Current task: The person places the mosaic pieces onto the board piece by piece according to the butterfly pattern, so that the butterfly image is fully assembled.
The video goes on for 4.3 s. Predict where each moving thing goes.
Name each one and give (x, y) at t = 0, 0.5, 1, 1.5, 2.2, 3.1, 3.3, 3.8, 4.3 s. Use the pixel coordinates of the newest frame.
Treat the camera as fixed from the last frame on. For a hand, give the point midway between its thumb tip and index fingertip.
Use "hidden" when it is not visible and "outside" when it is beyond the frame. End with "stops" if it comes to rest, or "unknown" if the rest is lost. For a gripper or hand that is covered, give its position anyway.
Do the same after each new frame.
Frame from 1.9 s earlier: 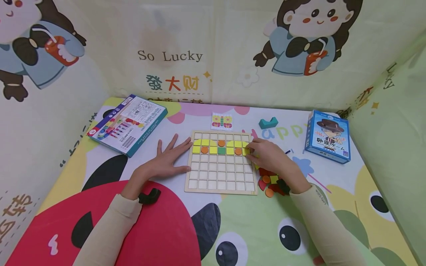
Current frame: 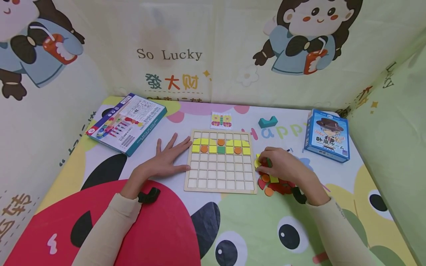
yellow quarter-circle tile: (257, 162) (257, 162) (257, 161) (255, 159) (215, 156) (195, 156) stops
right hand: (258, 169) (257, 168) (259, 167) (257, 164) (217, 161) (196, 159) (196, 159) (208, 156) (247, 152)

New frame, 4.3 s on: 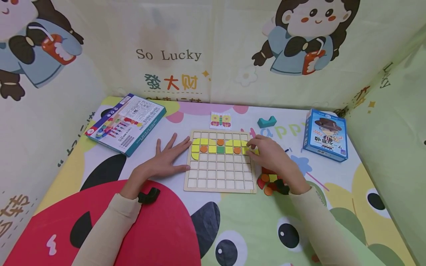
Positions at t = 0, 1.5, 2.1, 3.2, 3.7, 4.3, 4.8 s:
yellow square tile: hidden (250, 151) (204, 159) (199, 162) (204, 160) (203, 156) (204, 156)
right hand: (246, 152) (246, 154) (206, 164) (200, 167) (204, 164) (205, 159) (210, 158)

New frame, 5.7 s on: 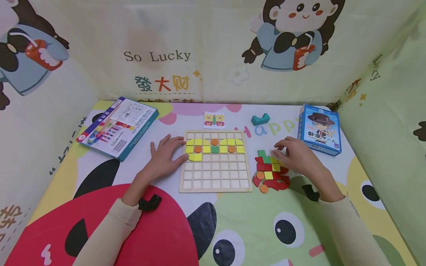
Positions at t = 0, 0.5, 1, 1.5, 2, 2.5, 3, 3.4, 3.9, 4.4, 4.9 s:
yellow square tile: (282, 162) (282, 162) (282, 162) (283, 163) (282, 161) (285, 160) (286, 161) (286, 159) (255, 154) (223, 156) (207, 158)
left hand: (185, 150) (188, 150) (188, 150) (186, 149) (185, 155) (183, 164) (183, 165) unknown
right hand: (274, 153) (282, 157) (283, 159) (284, 162) (285, 164) (287, 166) (290, 167) (288, 166) (258, 160) (225, 160) (208, 163)

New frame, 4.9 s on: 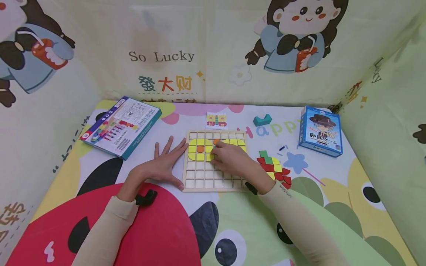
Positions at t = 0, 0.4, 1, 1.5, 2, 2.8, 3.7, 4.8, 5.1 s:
green square tile: (263, 154) (263, 154) (263, 154) (263, 154) (263, 154) (263, 151) (254, 149) (218, 156) (217, 157)
right hand: (210, 162) (209, 162) (227, 156) (264, 156) (266, 156) (266, 154) (257, 153) (219, 161) (218, 161)

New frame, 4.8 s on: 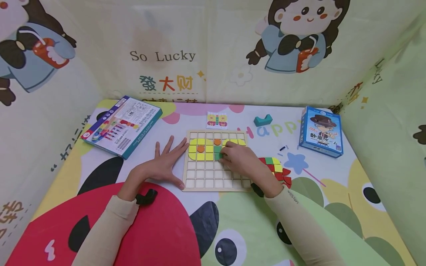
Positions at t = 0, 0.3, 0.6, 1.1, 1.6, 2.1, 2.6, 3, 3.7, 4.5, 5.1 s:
yellow square tile: (278, 168) (278, 168) (278, 168) (278, 168) (278, 168) (278, 168) (278, 167) (277, 166) (270, 162) (229, 158) (226, 156)
right hand: (219, 161) (219, 161) (219, 161) (246, 151) (274, 160) (282, 173) (282, 172) (281, 172) (273, 168) (233, 161) (229, 161)

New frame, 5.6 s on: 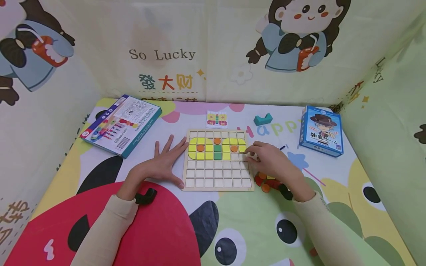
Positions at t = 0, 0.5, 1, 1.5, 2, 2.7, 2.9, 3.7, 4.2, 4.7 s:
yellow square tile: (270, 175) (270, 175) (270, 175) (269, 176) (270, 175) (248, 160) (240, 156) (235, 156) stops
right hand: (246, 160) (273, 178) (274, 181) (274, 181) (274, 180) (251, 166) (243, 161) (238, 159) (263, 150) (278, 157)

